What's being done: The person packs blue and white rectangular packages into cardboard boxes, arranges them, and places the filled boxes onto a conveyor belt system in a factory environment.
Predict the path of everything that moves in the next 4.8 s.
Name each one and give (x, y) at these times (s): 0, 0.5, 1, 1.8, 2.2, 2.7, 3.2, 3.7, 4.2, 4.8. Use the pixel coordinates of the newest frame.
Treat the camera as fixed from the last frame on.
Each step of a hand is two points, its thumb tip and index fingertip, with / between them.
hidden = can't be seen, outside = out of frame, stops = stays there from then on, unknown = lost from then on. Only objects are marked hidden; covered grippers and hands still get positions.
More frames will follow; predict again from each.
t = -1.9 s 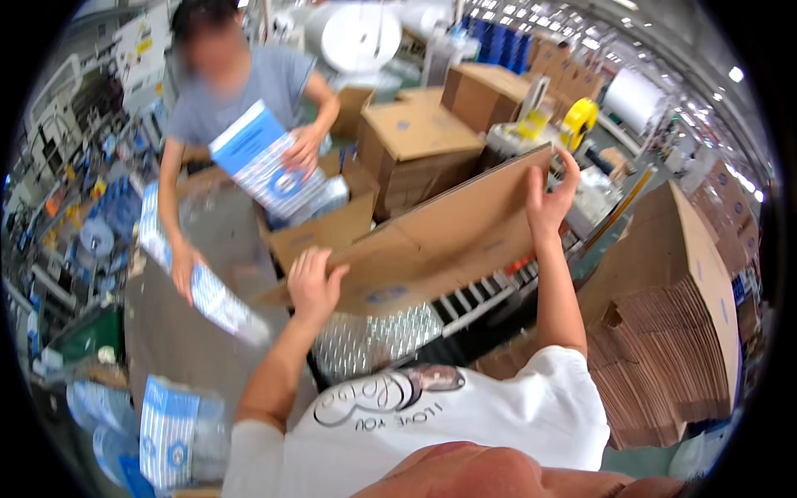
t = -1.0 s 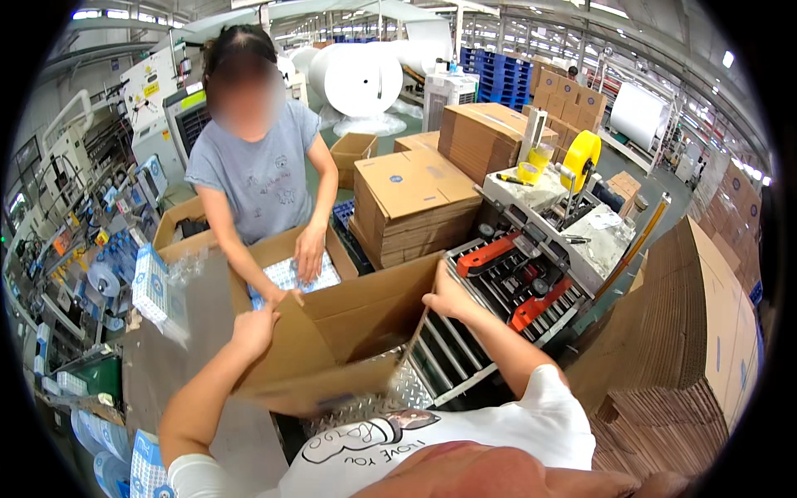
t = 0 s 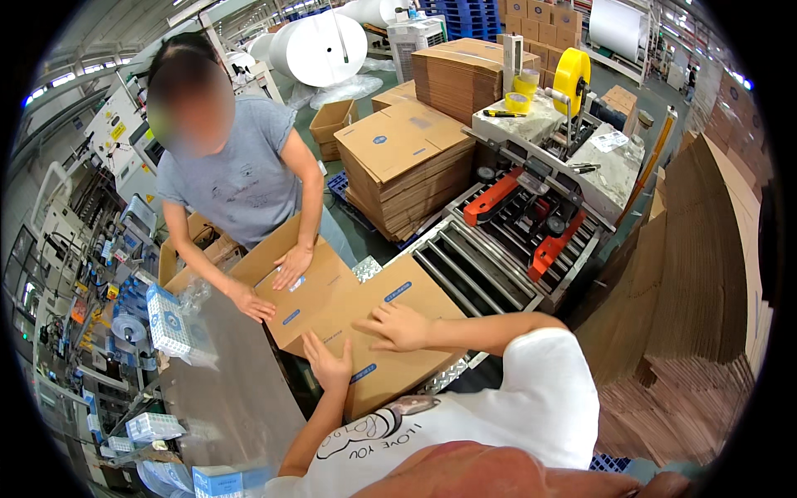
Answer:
brown cardboard box: (389, 334) (358, 350) (387, 335) (396, 365) (362, 374) (348, 380) stops
blue and white tissue pack: (154, 427) (154, 427) (154, 427) (154, 427) (154, 427) (211, 467) (229, 465) (236, 449) (353, 395) (387, 410)
blue and white tissue pack: hidden (158, 429) (158, 429) (158, 429) (158, 429) (158, 429) (187, 429) (201, 426) (348, 370) (364, 402)
left hand: (344, 343)/(306, 330) (277, 397)/(277, 388) (339, 370)/(312, 359) (337, 406)/(324, 395) (313, 453)/(290, 445) (253, 442)/(221, 421) (257, 444)/(236, 432) (265, 436)/(235, 418) (414, 377)/(408, 371) (407, 423)/(400, 409)
right hand: (376, 346)/(359, 322) (440, 310)/(448, 317) (364, 409)/(351, 388) (442, 341)/(445, 321) (408, 381)/(417, 368) (257, 424)/(234, 415) (215, 410)/(183, 396) (218, 399)/(175, 384) (384, 360)/(350, 361) (390, 401)/(362, 397)

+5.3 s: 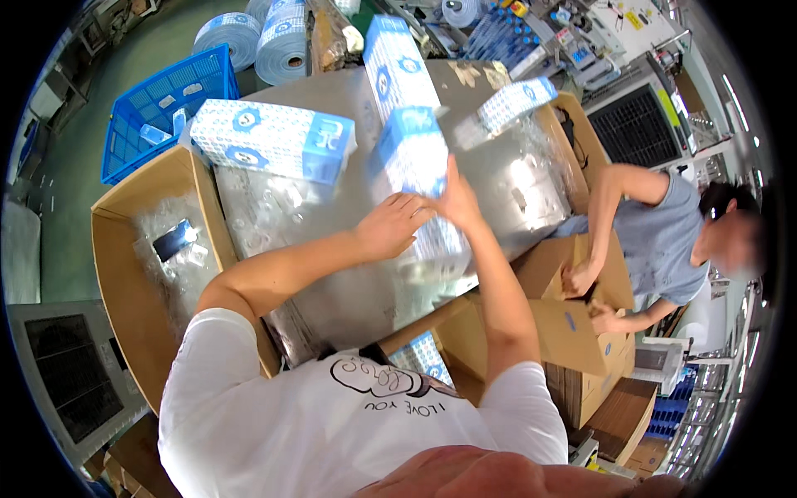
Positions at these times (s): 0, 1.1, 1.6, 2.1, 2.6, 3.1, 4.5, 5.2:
blue and white tissue pack: (417, 181) (438, 323) (422, 381) (421, 368) hidden hidden hidden hidden
blue and white tissue pack: (398, 68) (451, 240) (467, 343) (451, 335) stops
blue and white tissue pack: hidden hidden hidden hidden (405, 93) (405, 93) (405, 93) (414, 173)
small clear plastic hook: hidden hidden hidden hidden (301, 203) (360, 257) hidden hidden
small clear plastic hook: hidden hidden hidden hidden (275, 202) (291, 223) hidden hidden
left hand: (422, 240)/(435, 218) (430, 341)/(481, 321) (408, 399)/(435, 396) (326, 235)/(307, 214) (279, 222)/(275, 200) (291, 222)/(287, 200) (363, 264)/(363, 233) (368, 267)/(365, 233)
right hand: (424, 203)/(454, 157) (466, 250)/(489, 192) (459, 372)/(488, 352) (421, 330)/(421, 326) (300, 215)/(308, 215) (364, 259)/(369, 258) (437, 218)/(443, 207) (433, 223)/(447, 186)

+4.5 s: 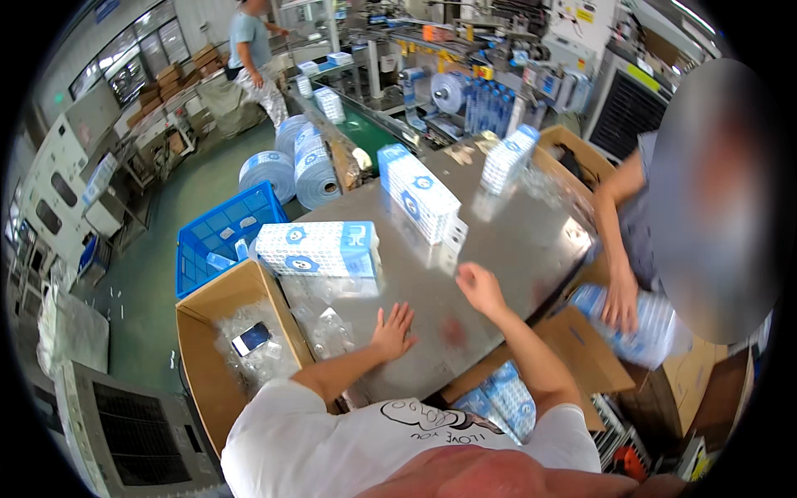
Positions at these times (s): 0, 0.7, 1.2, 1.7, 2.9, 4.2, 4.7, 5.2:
brown cardboard box: (511, 392) (511, 392) (511, 392) (511, 392) (511, 392) (575, 437) (575, 446) (620, 456)
blue and white tissue pack: (420, 193) (435, 249) (440, 330) (339, 214) (512, 422) hidden hidden hidden
blue and white tissue pack: (330, 105) (330, 105) (330, 105) (400, 191) (594, 402) (573, 440) hidden hidden
left hand: (415, 337)/(411, 311) (418, 337)/(410, 310) (430, 338)/(437, 293) (304, 225)/(334, 211) (495, 408)/(528, 399) (557, 422)/(564, 410) (560, 418)/(564, 389) (561, 436)/(563, 410)
right hand: (461, 279)/(464, 270) (462, 286)/(465, 252) (498, 323)/(497, 286) (428, 217)/(439, 188) (572, 413)/(592, 377) (550, 485)/(579, 454) (561, 472)/(585, 461) (602, 445)/(618, 434)

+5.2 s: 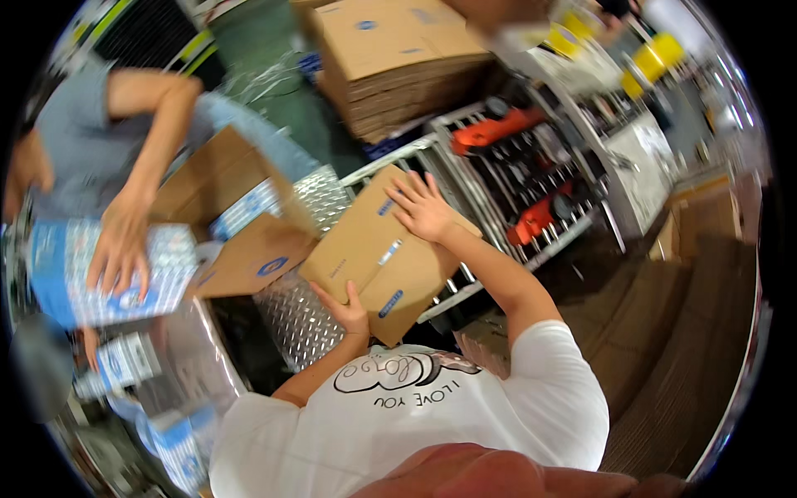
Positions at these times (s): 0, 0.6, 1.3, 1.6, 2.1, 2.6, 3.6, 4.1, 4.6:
brown cardboard box: (384, 253) (505, 180) (553, 441) (553, 441) hidden hidden hidden hidden hidden
brown cardboard box: hidden hidden hidden hidden hidden (331, 393) (268, 347) (271, 342) (292, 323)
left hand: (351, 286)/(314, 281) (453, 191)/(420, 179) (350, 330)/(345, 323) (360, 335)/(357, 328) (380, 406)/(347, 360) (288, 404)/(277, 384) (270, 352)/(227, 328) (225, 336)/(202, 324) (242, 337)/(265, 316)
right hand: (397, 218)/(391, 190) (461, 207)/(471, 181) unknown

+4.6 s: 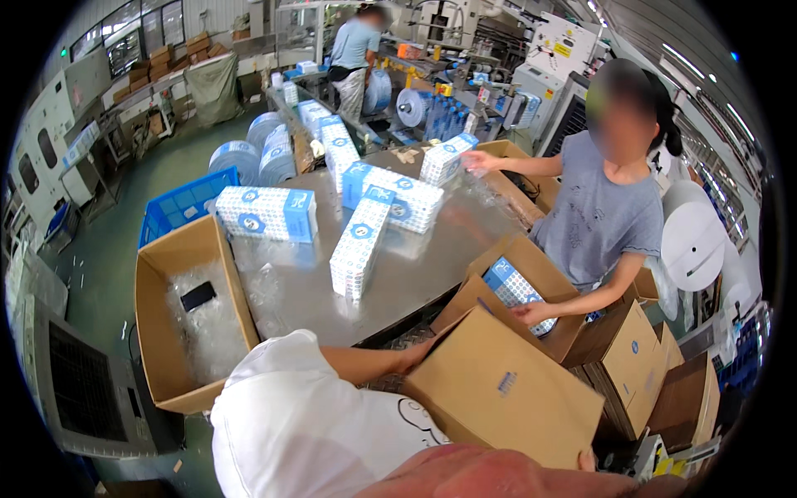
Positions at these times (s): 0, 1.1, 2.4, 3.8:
brown cardboard box: (504, 392) (472, 385) (446, 368) (446, 368)
blue and white tissue pack: (361, 243) (361, 243) (319, 254) (422, 398)
blue and white tissue pack: (340, 149) (340, 149) (340, 149) (449, 358)
left hand: (441, 335)/(453, 352) (427, 358)/(432, 346) (329, 282)/(355, 265) (391, 394)/(414, 390)
right hand: (596, 431)/(588, 418) (492, 439)/(505, 434) (329, 165)/(332, 159) (447, 390)/(459, 349)

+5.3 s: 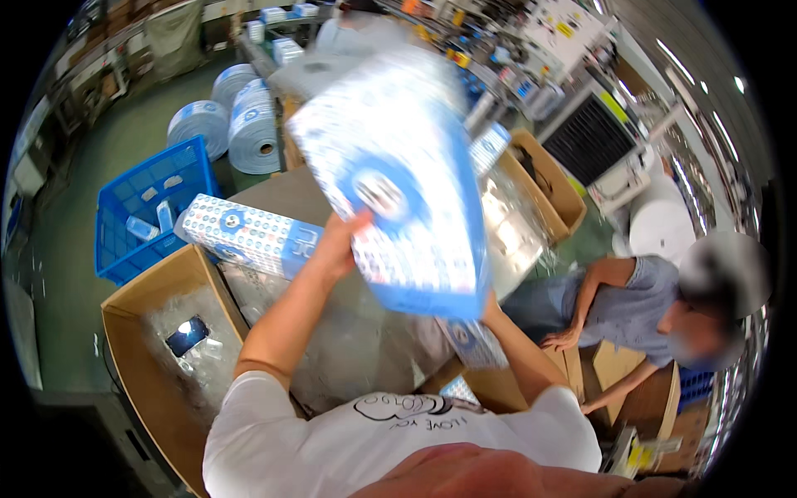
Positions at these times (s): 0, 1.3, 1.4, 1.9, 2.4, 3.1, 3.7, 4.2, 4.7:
blue and white tissue pack: (398, 187) (454, 426) (442, 431) (450, 421) stops
blue and white tissue pack: (471, 336) (496, 399) (477, 398) (468, 399) stops
blue and white tissue pack: hidden (441, 256) (441, 256) (441, 256) (441, 256) (441, 256) (441, 256) (454, 297) (431, 318)
blue and white tissue pack: (249, 237) (249, 237) (249, 237) (249, 237) (275, 240) (273, 231) stops
small clear plastic hook: hidden hidden hidden hidden hidden (408, 333) (501, 383) hidden hidden
small clear plastic hook: hidden hidden hidden hidden hidden (270, 300) (478, 354) hidden hidden
left hand: (368, 209)/(373, 190) (440, 439)/(466, 426) (436, 441)/(458, 427) (307, 281)/(325, 232) (279, 247)/(271, 203) (272, 307)/(272, 295) (476, 375)/(478, 358) (461, 394)/(472, 376) (455, 379)/(486, 348)
right hand: (452, 296)/(462, 266) (475, 402)/(478, 384) (450, 397)/(455, 376) (457, 390)/(461, 392) (305, 311)/(291, 292) (415, 335)/(410, 329) (504, 381)/(503, 376) (456, 310)/(475, 276) (431, 320)/(427, 293)

